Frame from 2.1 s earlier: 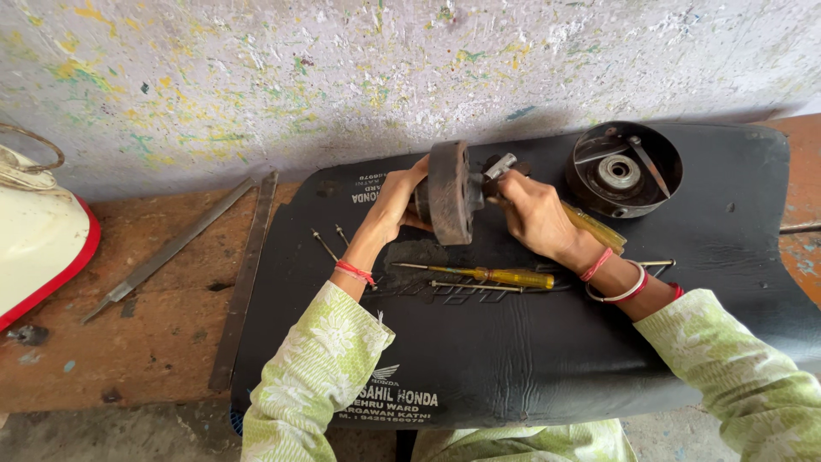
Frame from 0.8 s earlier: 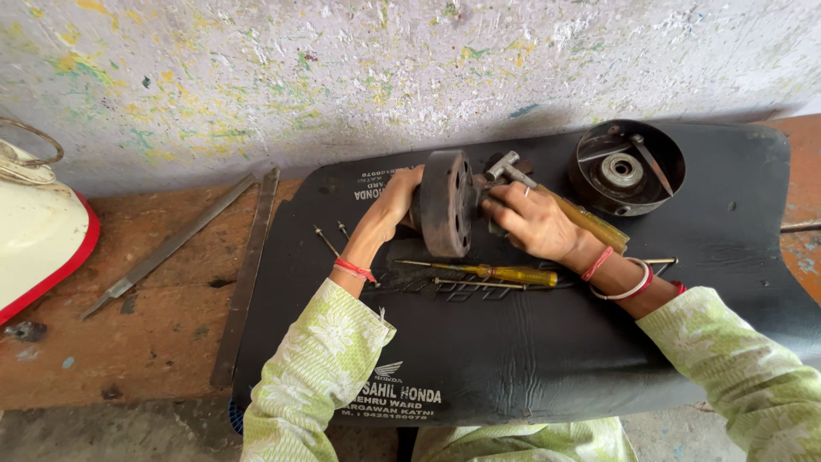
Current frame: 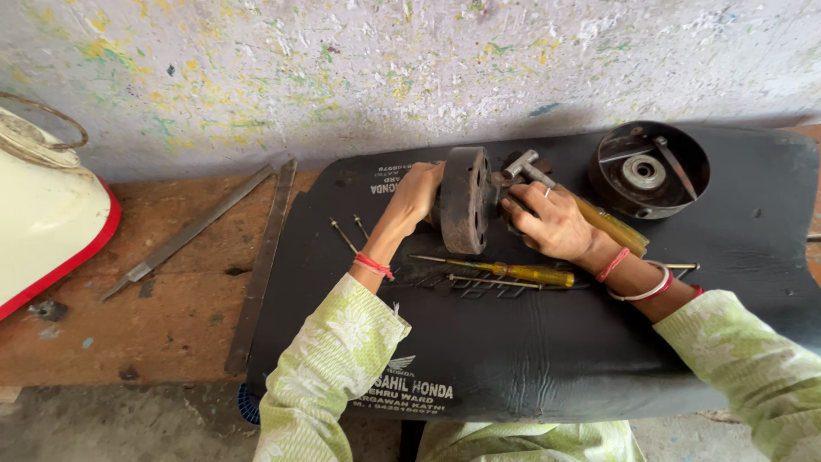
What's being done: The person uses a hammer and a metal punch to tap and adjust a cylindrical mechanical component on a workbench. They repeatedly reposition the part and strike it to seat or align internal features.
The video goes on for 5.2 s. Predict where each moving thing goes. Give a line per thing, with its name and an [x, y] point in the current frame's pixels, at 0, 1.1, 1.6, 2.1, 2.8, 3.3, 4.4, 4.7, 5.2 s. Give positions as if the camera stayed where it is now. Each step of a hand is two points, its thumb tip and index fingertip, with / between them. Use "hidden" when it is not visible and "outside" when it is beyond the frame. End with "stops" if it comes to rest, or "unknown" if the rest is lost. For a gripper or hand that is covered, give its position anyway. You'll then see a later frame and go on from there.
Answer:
small piece of dark sandpaper: [504, 196] [521, 198] [522, 202] [511, 203] [522, 193] [508, 180] [523, 190] stops
left hand: [449, 157]/[451, 186] [460, 182]/[460, 161] [470, 187]/[465, 163] [456, 168]/[455, 178] [446, 160]/[459, 182] [444, 154]/[447, 143] [444, 163]/[459, 163] stops
right hand: [521, 222]/[506, 202] [521, 199]/[518, 205] [520, 200]/[518, 206] [526, 226]/[509, 214] [522, 190]/[516, 197] [503, 188]/[513, 189] [514, 198]/[523, 192] stops

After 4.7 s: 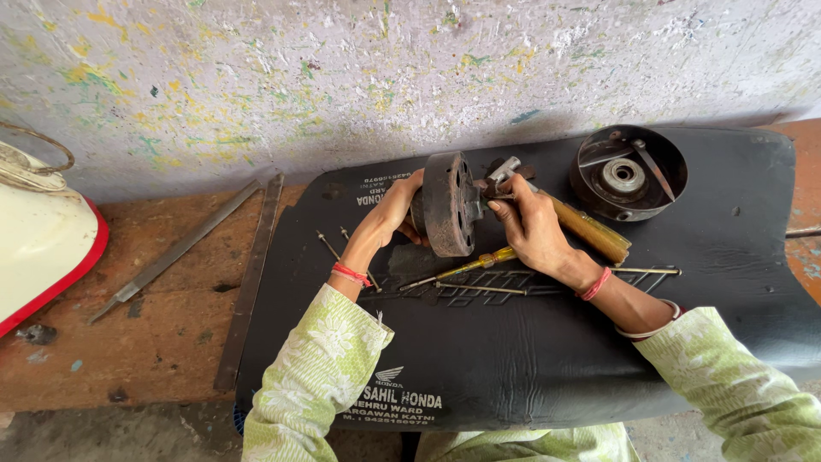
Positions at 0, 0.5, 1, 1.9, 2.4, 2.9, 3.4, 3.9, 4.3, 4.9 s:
left hand: [422, 170]/[442, 175] [422, 169]/[443, 174] [423, 171]/[442, 167] [436, 181]/[432, 177] [431, 174]/[431, 174] [428, 168]/[430, 174] [427, 167]/[429, 176] [425, 165]/[427, 174] [423, 165]/[431, 180] [428, 175]/[433, 179]
right hand: [493, 203]/[503, 197] [492, 203]/[502, 197] [494, 201]/[504, 197] [492, 213]/[496, 202] [495, 212]/[495, 190] [496, 190]/[490, 188] [488, 204]/[489, 190] [486, 230]/[487, 191] [498, 212]/[490, 180] [488, 203]/[505, 207]

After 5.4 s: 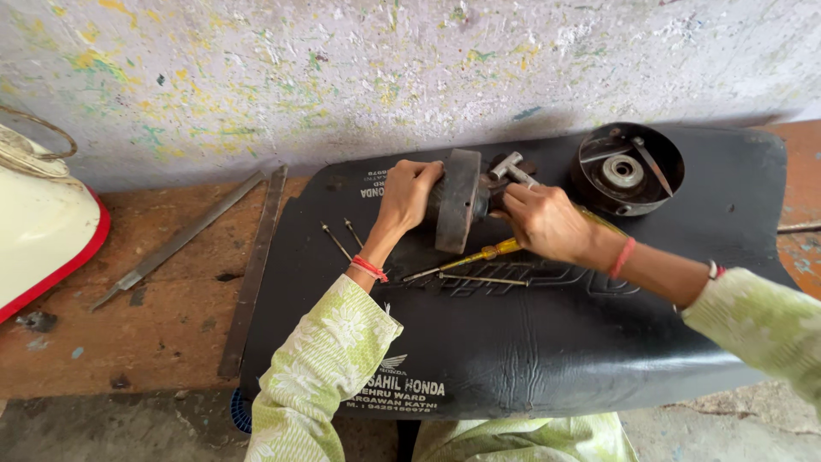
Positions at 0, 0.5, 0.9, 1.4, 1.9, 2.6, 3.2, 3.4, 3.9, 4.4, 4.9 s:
round dark metal motor cover with rotor and shaft: [457, 200] [460, 205] [454, 194] [457, 194] [462, 184] [462, 197] [458, 197] [456, 202] [460, 201] [451, 192] [458, 196]
left hand: [439, 163]/[432, 180] [441, 174]/[446, 174] [430, 162]/[436, 162] [437, 156]/[441, 152] [450, 211]/[454, 155] [451, 173]/[448, 167] [445, 179]/[445, 165] [446, 186]/[446, 167] [448, 183]/[446, 164] [432, 164]/[437, 163] [439, 170]/[442, 166]
right hand: [499, 217]/[518, 216] [499, 202]/[500, 225] [502, 208]/[517, 207] [500, 194]/[500, 213] [518, 197]/[506, 181] [502, 198]/[516, 204] [501, 203]/[521, 203] [497, 207]/[508, 227] [500, 203]/[515, 208] [506, 201]/[505, 193] [492, 195]/[496, 204]

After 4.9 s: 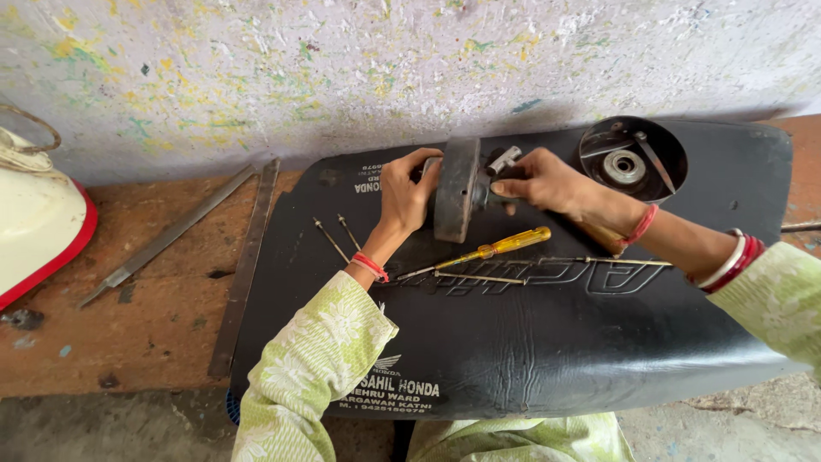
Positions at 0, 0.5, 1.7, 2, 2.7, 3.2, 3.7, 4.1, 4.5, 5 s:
round dark metal motor cover with rotor and shaft: [457, 190] [451, 185] [450, 179] [451, 180] [470, 171] [460, 170] stops
small piece of dark sandpaper: [504, 184] [499, 184] [532, 207] [543, 215] stops
left hand: [437, 163]/[440, 159] [433, 161]/[434, 153] [420, 147]/[435, 159] [423, 147]/[435, 152] [436, 167]/[443, 155] [435, 157]/[438, 150] [432, 149]/[439, 151] [436, 154]/[443, 154] [437, 150]/[429, 150] [431, 144]/[435, 142]
right hand: [491, 188]/[495, 198] [490, 176]/[500, 196] [456, 232]/[475, 128] [453, 225]/[494, 120] [471, 199]/[501, 134] [530, 173]/[530, 150] [522, 175]/[536, 140] [482, 197]/[488, 152] stops

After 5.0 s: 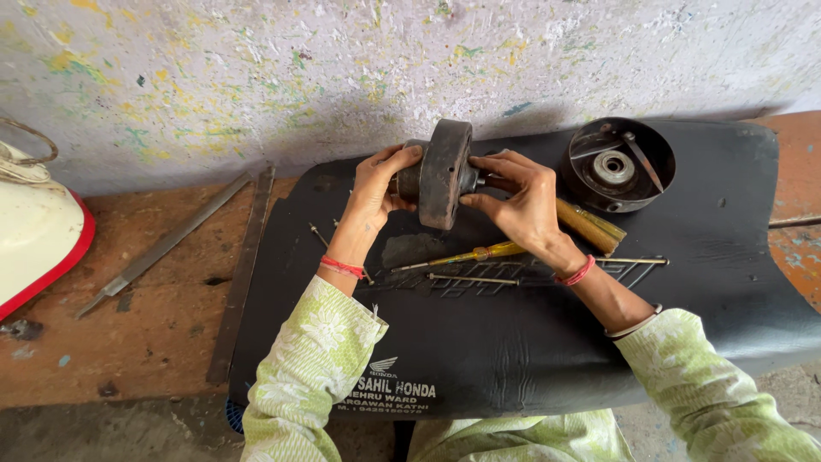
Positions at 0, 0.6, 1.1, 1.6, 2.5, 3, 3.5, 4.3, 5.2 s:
round dark metal motor cover with rotor and shaft: [443, 175] [439, 173] [436, 168] [438, 174] [436, 183] [432, 183] [421, 192] [437, 196] [432, 180]
left hand: [413, 150]/[418, 148] [404, 155]/[405, 144] [411, 156]/[393, 139] [422, 156]/[377, 134] [401, 146]/[389, 150] [396, 141]/[385, 149] [396, 162]/[412, 163] [415, 164]/[448, 165] [408, 165]/[443, 162]
right hand: [464, 198]/[470, 156] [466, 202]/[468, 162] [479, 188]/[482, 147] [456, 209]/[475, 134] [414, 236]/[465, 129] [413, 216]/[459, 137] [415, 268]/[463, 146] [433, 230]/[448, 176] [521, 133]/[529, 139]

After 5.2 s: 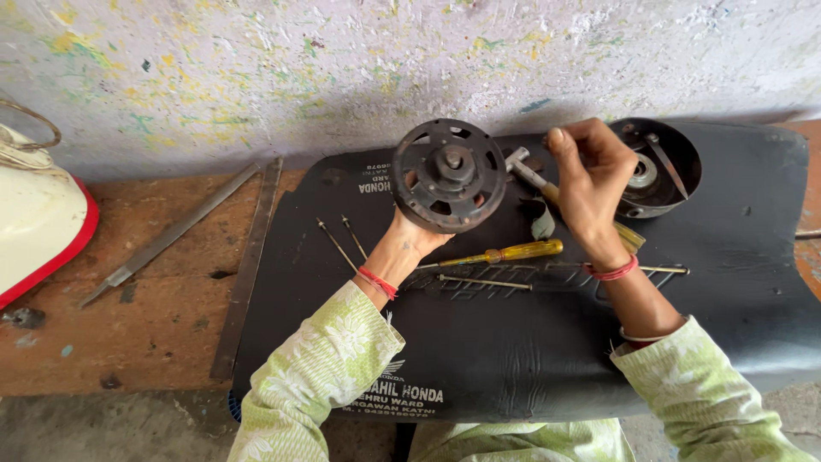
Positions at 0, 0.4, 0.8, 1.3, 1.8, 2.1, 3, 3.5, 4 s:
round dark metal motor cover with rotor and shaft: [449, 176] [465, 179] [475, 171] [463, 170] stops
hammer with wooden handle: [555, 194] [555, 194] [555, 194] [555, 194] [555, 194] [555, 194] [571, 168] hidden [528, 205]
left hand: [424, 160]/[461, 157] [433, 166]/[475, 172] [417, 171]/[435, 164] [431, 163]/[431, 127] [421, 170]/[422, 135] stops
right hand: [547, 130]/[553, 136] [459, 241]/[487, 130] [467, 216]/[491, 129] [457, 226]/[472, 137] [459, 231]/[469, 140] [542, 158]/[549, 134] [574, 136]/[547, 138] [608, 79]/[573, 63] [555, 163]/[538, 125]

